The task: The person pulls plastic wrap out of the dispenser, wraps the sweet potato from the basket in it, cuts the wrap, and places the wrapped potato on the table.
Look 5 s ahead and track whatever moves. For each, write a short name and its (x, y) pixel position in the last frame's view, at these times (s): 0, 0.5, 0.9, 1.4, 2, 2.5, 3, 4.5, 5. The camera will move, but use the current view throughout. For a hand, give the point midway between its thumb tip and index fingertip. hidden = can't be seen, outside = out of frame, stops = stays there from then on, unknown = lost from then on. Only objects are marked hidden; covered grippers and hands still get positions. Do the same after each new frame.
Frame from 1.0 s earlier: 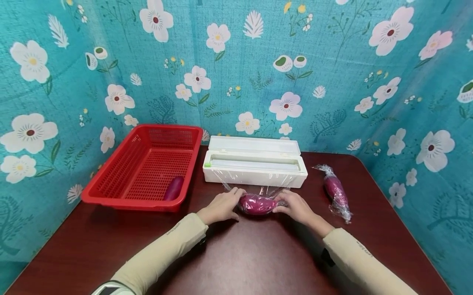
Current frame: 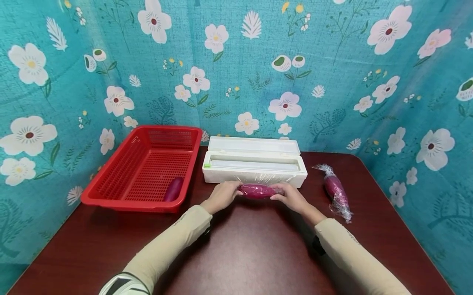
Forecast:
left hand: (247, 190) (247, 190) (247, 191) (243, 187) (225, 179) (221, 175) (218, 172) (212, 166) (211, 167)
right hand: (274, 194) (272, 193) (271, 195) (271, 197) (273, 197) (273, 189) (263, 182) (208, 166) (213, 166)

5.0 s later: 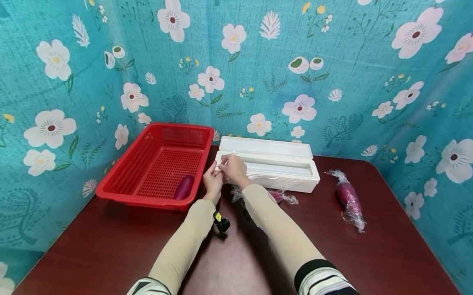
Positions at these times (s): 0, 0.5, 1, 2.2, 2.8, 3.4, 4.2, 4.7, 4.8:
green slide cutter: hidden (230, 166) (236, 168) (278, 172) hidden hidden hidden hidden hidden
right hand: (225, 167) (234, 167) (239, 168) (284, 173) (303, 175) (302, 174) (321, 172) (303, 179) (298, 183)

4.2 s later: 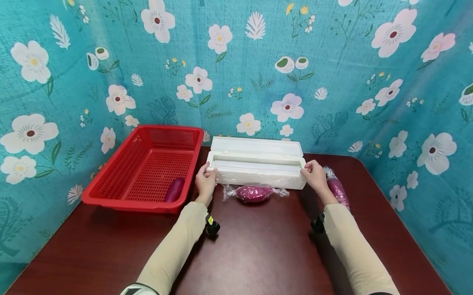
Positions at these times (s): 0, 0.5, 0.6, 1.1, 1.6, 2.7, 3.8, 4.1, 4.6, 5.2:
purple sweet potato: (253, 193) (253, 193) (253, 193) (253, 193) (257, 195) (259, 204) (273, 195) (301, 180) (329, 178) (318, 186)
clear plastic wrap sheet: (254, 188) (254, 188) (254, 188) (255, 189) (255, 192) (258, 202) (270, 193) (299, 178) (328, 176) (317, 185)
left hand: (217, 165) (218, 163) (217, 162) (234, 173) (242, 193) (251, 204) (248, 181) (248, 184) (247, 196) (242, 194)
right hand: (309, 169) (292, 176) (287, 181) (281, 196) (277, 194) (276, 204) (285, 198) (310, 186) (338, 185) (325, 199)

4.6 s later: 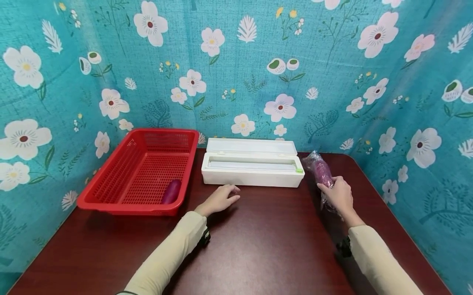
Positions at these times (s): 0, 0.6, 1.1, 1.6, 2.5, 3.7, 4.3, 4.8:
purple sweet potato: (322, 174) (311, 183) hidden hidden hidden hidden (315, 187) (315, 187)
clear plastic wrap sheet: (321, 173) (312, 183) hidden hidden hidden hidden (317, 190) (317, 190)
clear plastic wrap sheet: hidden hidden hidden (252, 167) (252, 164) (252, 157) (254, 154) (254, 152)
left hand: (243, 195) (238, 193) (221, 164) (218, 166) (215, 159) (215, 144) (215, 139) (215, 132)
right hand: (331, 182) (319, 195) (301, 170) (294, 170) (296, 161) (295, 148) (300, 144) (302, 139)

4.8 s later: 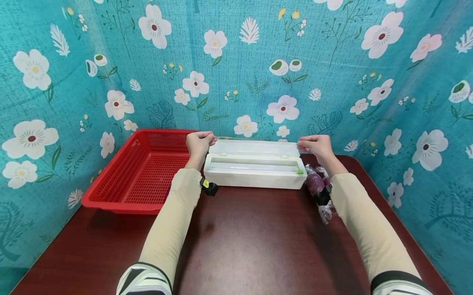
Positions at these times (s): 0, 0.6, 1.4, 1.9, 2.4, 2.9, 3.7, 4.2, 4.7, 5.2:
clear plastic wrap sheet: (256, 152) (256, 148) (258, 141) (259, 138) (259, 135) (260, 143) (253, 194) (251, 217) stops
left hand: (217, 133) (217, 124) (216, 110) (215, 102) (213, 99) (208, 115) (197, 191) (203, 234) (209, 244) (208, 249)
right hand: (305, 140) (309, 131) (314, 119) (318, 112) (322, 108) (329, 121) (317, 217) (305, 246) (299, 244) (295, 245)

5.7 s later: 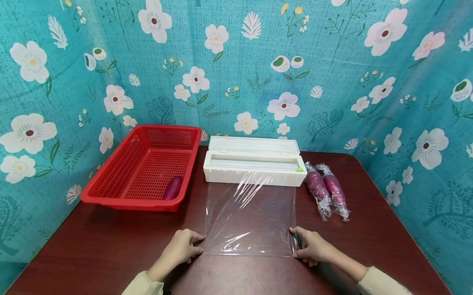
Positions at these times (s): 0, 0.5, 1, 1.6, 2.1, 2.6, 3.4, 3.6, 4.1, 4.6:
purple sweet potato: (173, 188) (173, 188) (173, 188) (173, 188) (173, 188) (174, 187) (172, 186) (171, 183) (164, 173) (170, 163)
left hand: (208, 245) (205, 244) (195, 213) (177, 181) (174, 179) (178, 181) (174, 181) (172, 177) (161, 167) (169, 157)

